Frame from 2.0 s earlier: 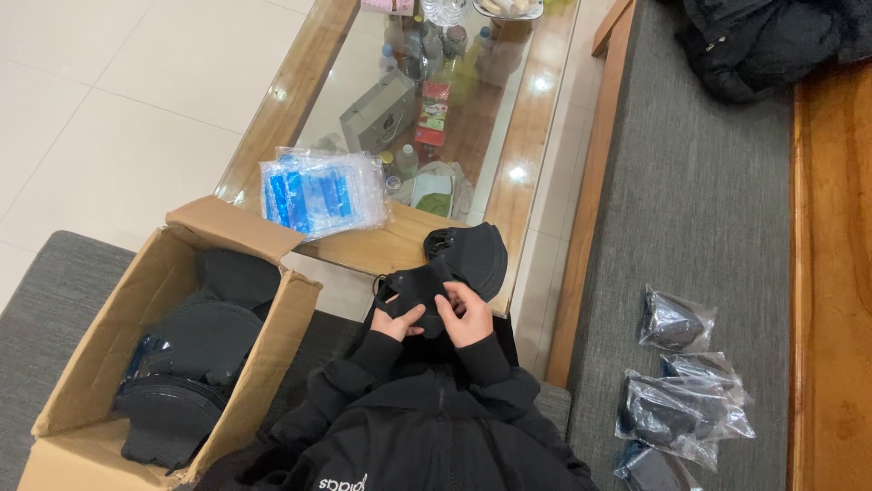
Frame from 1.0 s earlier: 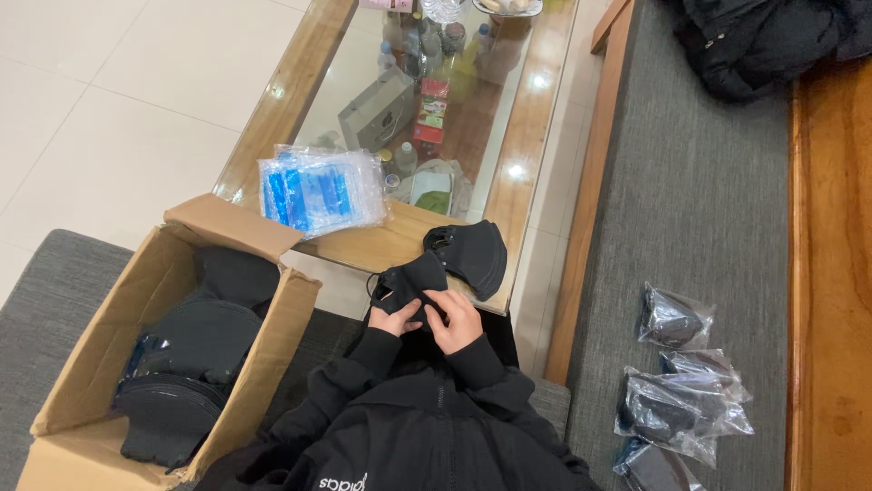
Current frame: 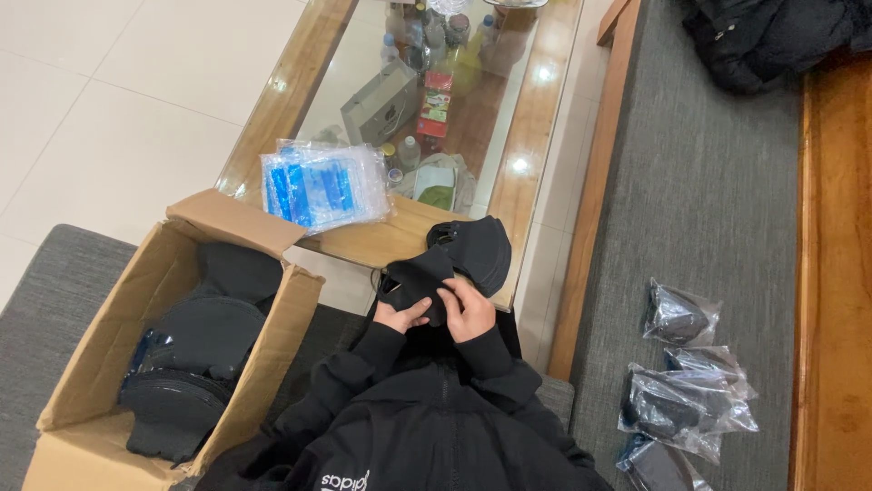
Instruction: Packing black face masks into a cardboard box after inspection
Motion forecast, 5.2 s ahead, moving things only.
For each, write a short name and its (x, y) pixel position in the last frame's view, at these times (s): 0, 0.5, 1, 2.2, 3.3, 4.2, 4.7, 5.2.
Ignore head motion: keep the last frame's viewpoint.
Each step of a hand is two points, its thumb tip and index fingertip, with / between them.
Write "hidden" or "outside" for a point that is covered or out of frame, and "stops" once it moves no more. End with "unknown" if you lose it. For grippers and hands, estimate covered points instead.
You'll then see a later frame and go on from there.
black face mask: (420, 278) (471, 246) (472, 244) (478, 244) (478, 244) (478, 244) hidden hidden
black face mask: hidden (391, 273) (407, 277) (442, 297) (420, 272) (433, 263) (479, 244) (478, 243)
left hand: (433, 299)/(421, 288) (402, 293)/(387, 292) (415, 295)/(401, 294) (452, 308)/(443, 302) (434, 288)/(407, 283) (421, 297)/(392, 290) (413, 291)/(382, 289) (420, 297)/(392, 291)
right hand: (440, 288)/(442, 282) (488, 264)/(489, 260) (488, 258)/(504, 249) (465, 273)/(467, 251) (439, 291)/(439, 286) (461, 280)/(468, 271) (491, 266)/(497, 263) (482, 270)/(497, 255)

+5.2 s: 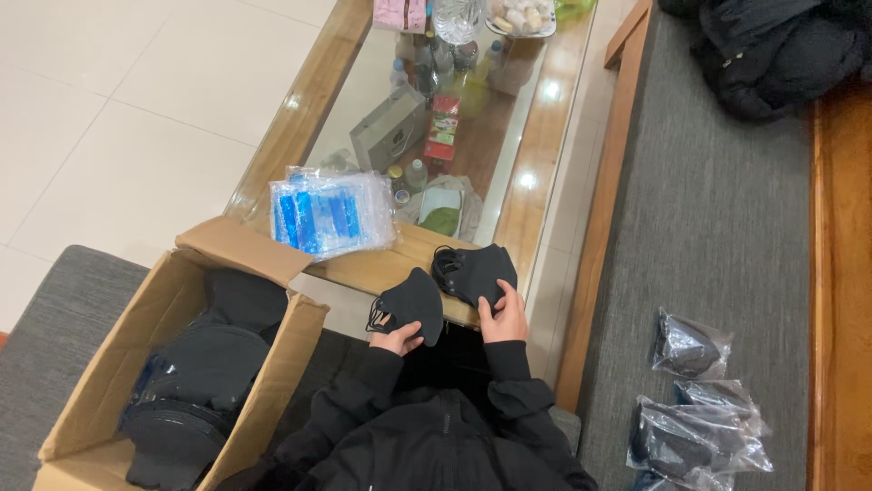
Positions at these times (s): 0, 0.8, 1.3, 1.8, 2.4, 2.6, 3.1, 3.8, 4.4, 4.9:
black face mask: (413, 303) (438, 319) (438, 328) (428, 308) (425, 300) (424, 297) (480, 273) stops
black face mask: hidden hidden hidden hidden hidden hidden (396, 295) (410, 299) (421, 297) (427, 298)
left hand: (422, 323)/(394, 315) (451, 335)/(443, 324) (451, 341)/(443, 334) (440, 326)/(415, 315) (436, 327)/(423, 310) (417, 320)/(402, 309) (404, 312)/(371, 311) (414, 318)/(389, 309) (428, 316)/(423, 332) (433, 319)/(425, 333)
right hand: (484, 298)/(499, 282) (460, 306)/(465, 286) (462, 302)/(465, 297) (453, 308)/(452, 300) (453, 313)/(449, 306) (458, 306)/(459, 298) (490, 297)/(493, 293) (492, 297)/(514, 281) (495, 295)/(522, 283) (442, 314)/(446, 310)

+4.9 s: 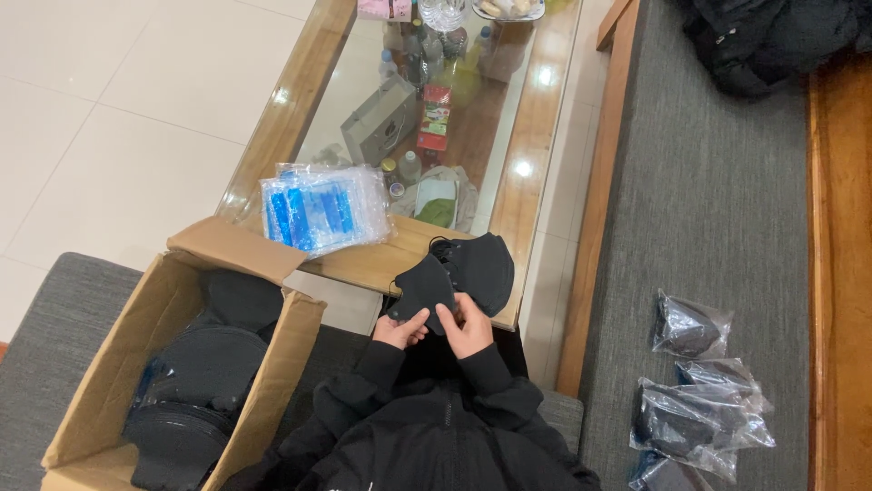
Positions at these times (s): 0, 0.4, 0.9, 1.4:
black face mask: (424, 291) (417, 297) (474, 264) (474, 265)
left hand: (431, 312)/(424, 325) (436, 323)/(433, 312) (428, 324)/(428, 308) (416, 304)/(417, 291)
right hand: (439, 306)/(443, 302) (440, 294)/(440, 285) (493, 276)/(497, 277) (488, 278)/(518, 259)

